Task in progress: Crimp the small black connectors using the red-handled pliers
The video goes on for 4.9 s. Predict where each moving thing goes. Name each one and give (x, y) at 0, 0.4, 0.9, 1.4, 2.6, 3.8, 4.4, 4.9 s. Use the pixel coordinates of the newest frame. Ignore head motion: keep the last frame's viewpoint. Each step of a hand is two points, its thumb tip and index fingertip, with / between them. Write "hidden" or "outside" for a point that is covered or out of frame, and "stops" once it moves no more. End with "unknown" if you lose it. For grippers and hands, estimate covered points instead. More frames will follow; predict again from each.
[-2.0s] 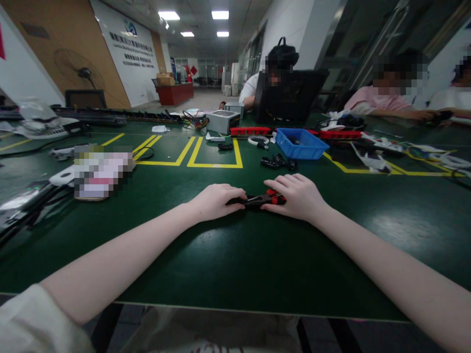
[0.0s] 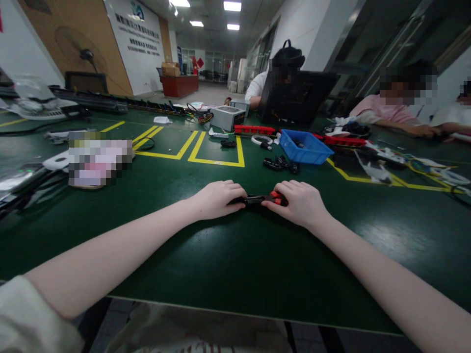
small black connector: (240, 201) (241, 202) (237, 200) (238, 199) (231, 196) (232, 194) (236, 196) (238, 200)
left hand: (243, 205)/(246, 201) (242, 207)/(246, 202) (240, 204)/(243, 200) (239, 205)/(243, 200) (239, 205)/(242, 200) (241, 203)/(241, 199) (240, 207)/(245, 190) (244, 209)/(240, 196)
right hand: (262, 202)/(277, 198) (264, 199)/(284, 197) (277, 194)/(282, 197) (278, 203)/(280, 190) (269, 205)/(269, 190) (274, 200)/(270, 192) stops

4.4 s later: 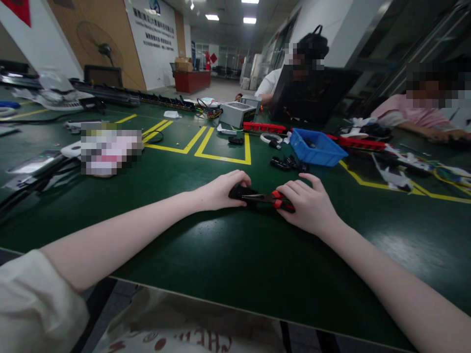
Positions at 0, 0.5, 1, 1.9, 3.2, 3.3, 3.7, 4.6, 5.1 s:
left hand: (243, 204)/(249, 187) (246, 206)/(244, 194) (247, 214)/(244, 196) (250, 211)/(239, 198) stops

